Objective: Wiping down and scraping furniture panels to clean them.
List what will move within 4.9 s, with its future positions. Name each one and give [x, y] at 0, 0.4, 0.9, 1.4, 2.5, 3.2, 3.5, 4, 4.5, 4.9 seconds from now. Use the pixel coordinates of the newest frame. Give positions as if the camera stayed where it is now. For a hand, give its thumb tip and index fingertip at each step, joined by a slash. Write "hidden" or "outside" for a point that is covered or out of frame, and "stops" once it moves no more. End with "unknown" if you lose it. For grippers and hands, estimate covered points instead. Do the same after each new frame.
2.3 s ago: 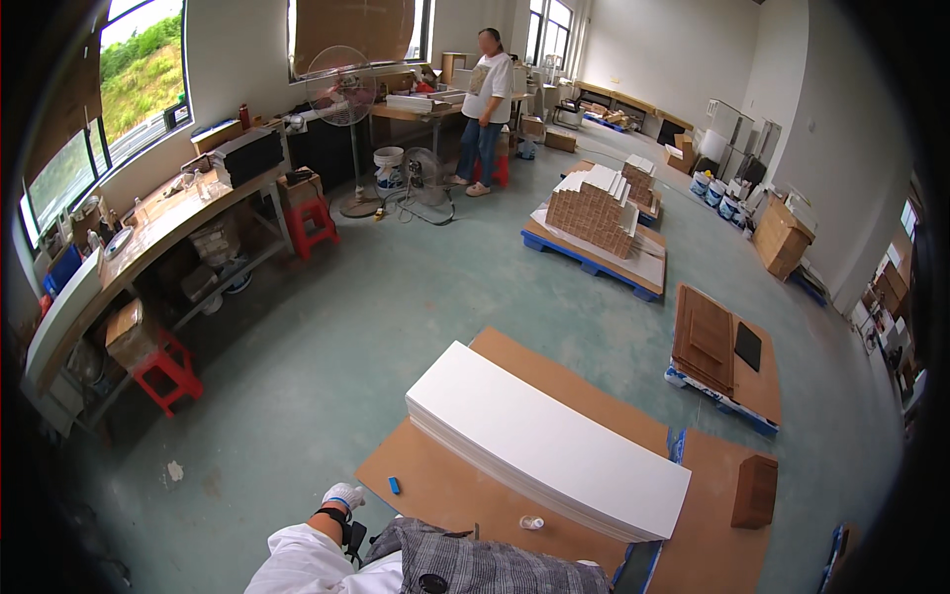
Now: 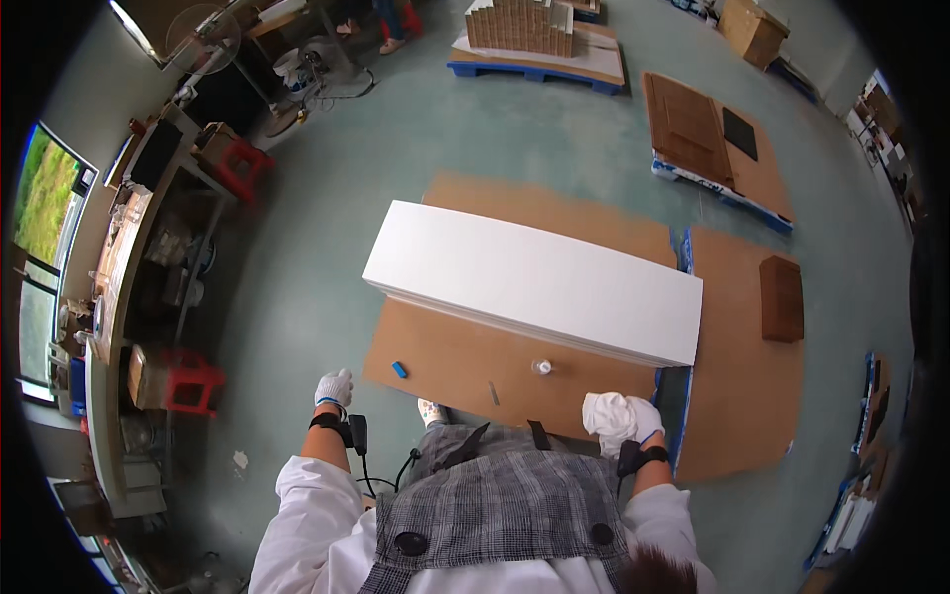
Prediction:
white cleaning cloth: [607, 419] [593, 367] [557, 293] [343, 349] [492, 277] [454, 246] [464, 255] [465, 249] stops
long white furniture panel: [540, 281] [540, 281] [540, 281] [540, 281] [479, 277] [477, 281] [475, 280] [471, 279] stops
left hand: [344, 377]/[347, 382] [360, 362]/[354, 366] [358, 297]/[350, 287] [322, 311]/[318, 306] [395, 274]/[381, 262] [398, 277]/[382, 263] unknown
right hand: [613, 409]/[620, 408] [597, 354]/[593, 349] [542, 283]/[569, 279] [346, 331]/[343, 329] [485, 283]/[484, 264] [440, 256]/[436, 241] [458, 260]/[457, 240] [457, 254]/[455, 239] stops

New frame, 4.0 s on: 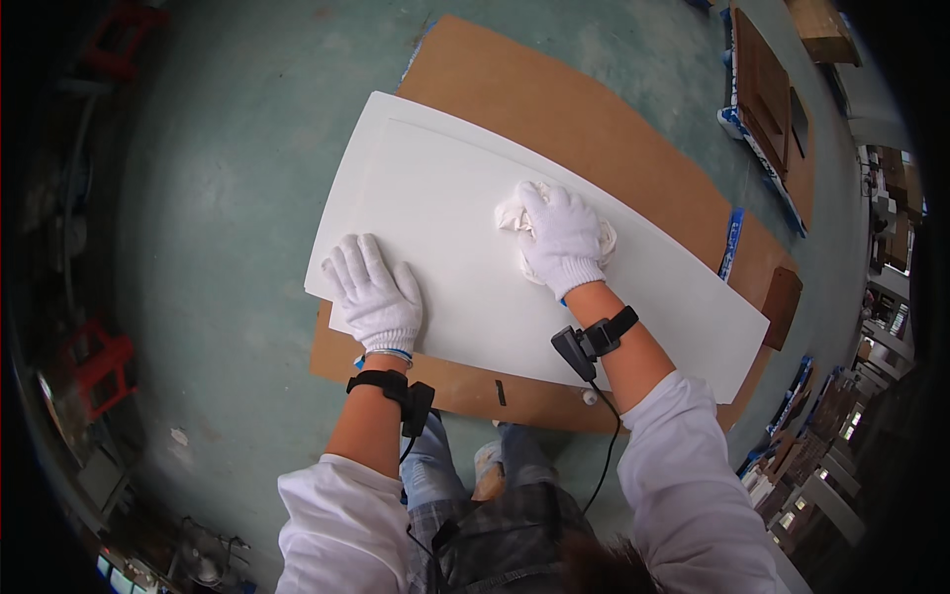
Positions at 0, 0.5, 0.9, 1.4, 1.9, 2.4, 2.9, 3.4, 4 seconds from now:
white cleaning cloth: [549, 229] [555, 231] [555, 224] [562, 224] [492, 191] [456, 166] [456, 169] [664, 280] [691, 313]
long white furniture panel: [531, 266] [532, 267] [532, 265] [531, 265] [533, 265] [538, 263] [537, 263] [547, 284] [572, 286]
left hand: [397, 266]/[366, 237] [399, 269]/[366, 240] [398, 267]/[365, 236] [397, 269]/[365, 241] [398, 270]/[363, 240] [404, 270]/[369, 239] [393, 269]/[361, 239] [371, 262]/[345, 238] [483, 379]/[498, 359]
right hand: [530, 232]/[532, 197] [535, 233]/[534, 199] [538, 229]/[536, 197] [544, 226]/[535, 194] [463, 186]/[467, 159] [423, 162]/[429, 135] [425, 174]/[423, 145] [655, 251]/[668, 234] [680, 302]/[695, 283]

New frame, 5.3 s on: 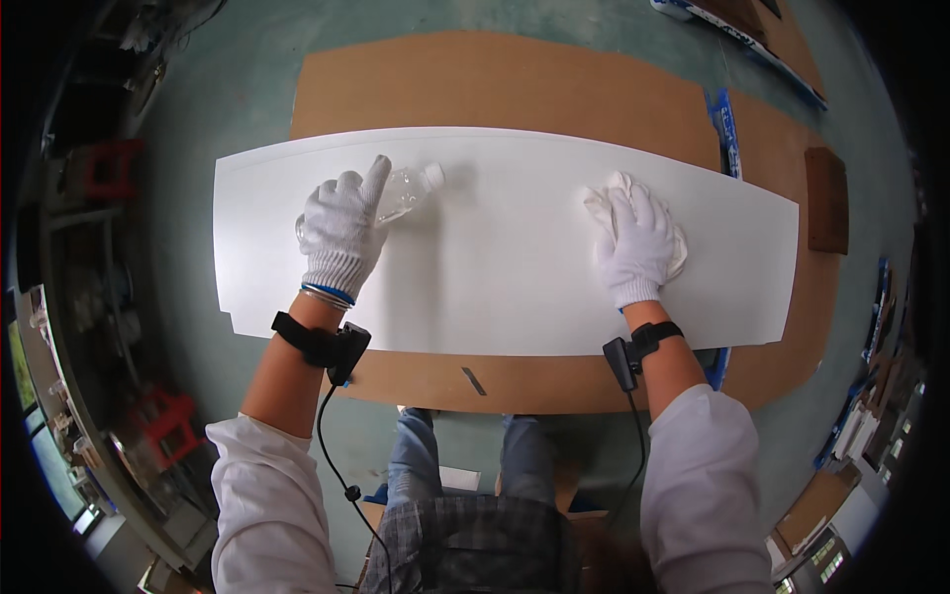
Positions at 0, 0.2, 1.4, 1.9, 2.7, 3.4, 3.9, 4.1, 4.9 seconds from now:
white cleaning cloth: [632, 224] [631, 225] [642, 224] [638, 221] [635, 219] [553, 179] [542, 180] [462, 198] [705, 277]
clear plastic bottle with white cap: [392, 199] [398, 176] [370, 398] [434, 369] [426, 361] stops
long white furniture panel: [500, 244] [500, 244] [500, 244] [500, 244] [500, 244] [480, 254] [476, 255] [474, 256] [506, 244]
left hand: [380, 221]/[384, 165] [375, 184]/[394, 138] [394, 405]/[359, 358] [443, 369]/[430, 345] [363, 275]/[336, 250] [358, 249]/[328, 226] stops
right hand: [607, 230]/[616, 191] [605, 232]/[615, 193] [614, 228]/[621, 190] [618, 216]/[624, 184] [620, 211]/[638, 177] [518, 138]/[541, 136] [508, 149]/[526, 144] [449, 173]/[466, 159] [692, 240]/[706, 250]

